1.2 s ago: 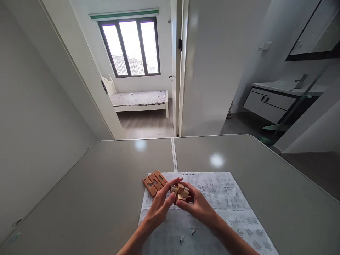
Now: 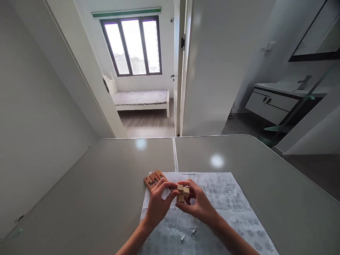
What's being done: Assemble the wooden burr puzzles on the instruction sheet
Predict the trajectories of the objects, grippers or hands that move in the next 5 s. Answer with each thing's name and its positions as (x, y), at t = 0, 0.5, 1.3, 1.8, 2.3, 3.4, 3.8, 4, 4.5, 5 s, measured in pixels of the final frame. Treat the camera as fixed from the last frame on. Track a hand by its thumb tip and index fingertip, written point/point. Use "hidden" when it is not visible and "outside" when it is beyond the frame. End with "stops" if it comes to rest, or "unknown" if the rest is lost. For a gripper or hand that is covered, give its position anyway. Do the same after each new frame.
light notched wooden block: (176, 189) (177, 190) (176, 196) (176, 196) (177, 198) (175, 188) (171, 186) (172, 187) (174, 198) (178, 187)
light notched wooden block: (186, 191) (187, 192) (185, 197) (185, 198) (185, 198) (177, 188) (171, 180) (172, 181) (177, 192) (178, 190)
left hand: (178, 189)/(177, 188) (177, 191)/(177, 189) (178, 197)/(181, 195) (176, 198)/(180, 196) (179, 200)/(182, 196) (175, 190)/(177, 186) (167, 179)/(168, 180) (169, 180)/(169, 181) (174, 187)/(174, 190) (182, 197)/(181, 190)
right hand: (176, 205)/(176, 188) (178, 205)/(179, 188) (181, 206)/(178, 189) (179, 207)/(177, 190) (181, 206)/(177, 191) (180, 203)/(180, 184) (178, 204)/(179, 186) (177, 205)/(178, 187) (180, 197)/(179, 196) (184, 192)/(183, 194)

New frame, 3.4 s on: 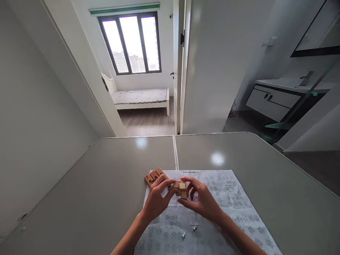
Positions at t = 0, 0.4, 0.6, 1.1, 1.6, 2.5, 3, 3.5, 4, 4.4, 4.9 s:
light notched wooden block: (175, 186) (171, 184) (173, 185) (174, 196) (178, 185) (181, 186) (181, 190) (175, 183) (173, 188) (175, 193) (177, 197)
light notched wooden block: (177, 186) (171, 178) (172, 179) (178, 190) (178, 188) (178, 189) (181, 193) (185, 179) (189, 179) (187, 183) (185, 189)
left hand: (175, 188)/(177, 184) (167, 177)/(168, 178) (169, 178)/(169, 179) (174, 185)/(174, 188) (182, 194)/(182, 188) (183, 196)/(182, 189) (181, 197)/(183, 191) (177, 187)/(175, 174) (175, 189)/(176, 181) (175, 199)/(179, 185) (179, 208)/(181, 187)
right hand: (180, 201)/(181, 182) (179, 202)/(179, 184) (178, 203)/(178, 185) (181, 194)/(179, 194) (184, 190)/(183, 192) (186, 188)/(189, 201) (187, 185)/(196, 210) (192, 178)/(193, 195) (190, 180)/(197, 191) (188, 185)/(195, 194) (186, 193)/(193, 201)

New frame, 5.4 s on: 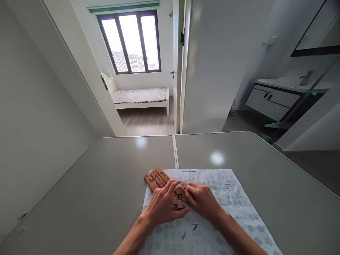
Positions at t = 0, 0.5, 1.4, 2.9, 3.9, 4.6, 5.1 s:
light notched wooden block: (180, 198) (178, 198) (177, 196) (138, 169) (143, 192) stops
light notched wooden block: (174, 198) (173, 199) (172, 197) (134, 172) (138, 196) stops
light notched wooden block: (184, 191) (183, 192) (182, 194) (141, 166) (148, 189) stops
left hand: (185, 209)/(182, 184) (187, 211)/(184, 184) (187, 206)/(180, 186) (147, 169)/(136, 163) (154, 195)/(143, 184) (131, 187)/(122, 200) (137, 190)/(122, 205)

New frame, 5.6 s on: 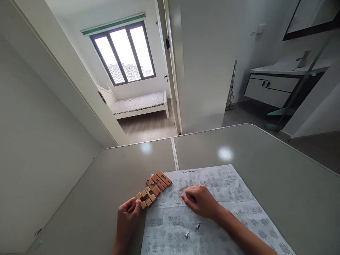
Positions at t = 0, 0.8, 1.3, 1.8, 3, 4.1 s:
flat brown slotted wooden piece: (154, 187) (154, 187) (154, 187) (154, 187) (178, 201) (193, 224)
flat brown slotted wooden piece: (159, 183) (159, 183) (159, 183) (159, 183) (184, 196) (195, 207)
flat brown slotted wooden piece: (165, 178) (165, 178) (165, 178) (165, 178) (190, 192) (204, 206)
left hand: (139, 201)/(128, 212) (136, 203)/(126, 214) (135, 204)/(127, 215) (136, 200)/(128, 213) (139, 199)/(132, 212) (193, 240)/(190, 212)
right hand: (184, 196)/(196, 202) (187, 188)/(201, 192) (187, 187)/(201, 192) (177, 191)/(180, 193) (184, 225)/(176, 206) (209, 218)/(210, 212)

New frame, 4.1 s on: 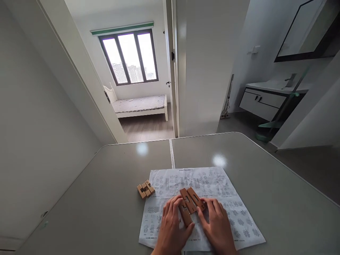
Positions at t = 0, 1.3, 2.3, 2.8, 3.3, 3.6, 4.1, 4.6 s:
flat brown slotted wooden piece: (185, 215) (182, 210) stops
flat brown slotted wooden piece: (188, 200) (190, 202) (190, 206) (190, 206) (186, 206) (186, 206) (181, 213) (186, 206)
flat brown slotted wooden piece: (196, 199) hidden hidden (187, 201) stops
left hand: (185, 224)/(184, 200) (176, 215)/(179, 225) (176, 213)/(179, 221) (176, 212)/(178, 223) (176, 212)/(179, 222) (176, 212)/(179, 222) (177, 212)/(181, 220) (179, 214)/(179, 226)
right hand: (199, 207)/(200, 202) (195, 211)/(196, 217) (192, 216)/(191, 213) (192, 216)/(190, 214) (190, 217)/(189, 218) (189, 217)/(189, 217) (186, 223)/(184, 224) (192, 216)/(192, 216)

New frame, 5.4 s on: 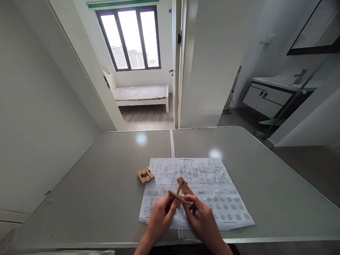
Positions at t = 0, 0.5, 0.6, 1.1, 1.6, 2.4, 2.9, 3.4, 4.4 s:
flat brown slotted wooden piece: (178, 194) (179, 195) (179, 195) (174, 191) (169, 188) (166, 185) (167, 187) (169, 189) (173, 193)
flat brown slotted wooden piece: (180, 198) (181, 198) (181, 198) (175, 193) (170, 188) (166, 186) (166, 189) (169, 192) (175, 201)
flat brown slotted wooden piece: (186, 188) (186, 188) (186, 188) (186, 188) (184, 187) (183, 198) (182, 199) (175, 196) (171, 198)
left hand: (179, 200)/(178, 210) (180, 201)/(179, 211) (180, 202)/(179, 211) (173, 195)/(174, 204) (170, 191)/(170, 200) (166, 190)/(168, 199) (164, 192)/(168, 200) (166, 193)/(173, 199) (168, 199)/(170, 212)
right hand: (184, 205)/(183, 201) (186, 204)/(182, 200) (187, 204)/(182, 201) (185, 205)/(183, 201) (188, 199)/(185, 192) (187, 200)/(184, 200) (189, 198)/(183, 198) (184, 197)/(177, 196) (183, 199)/(179, 199)

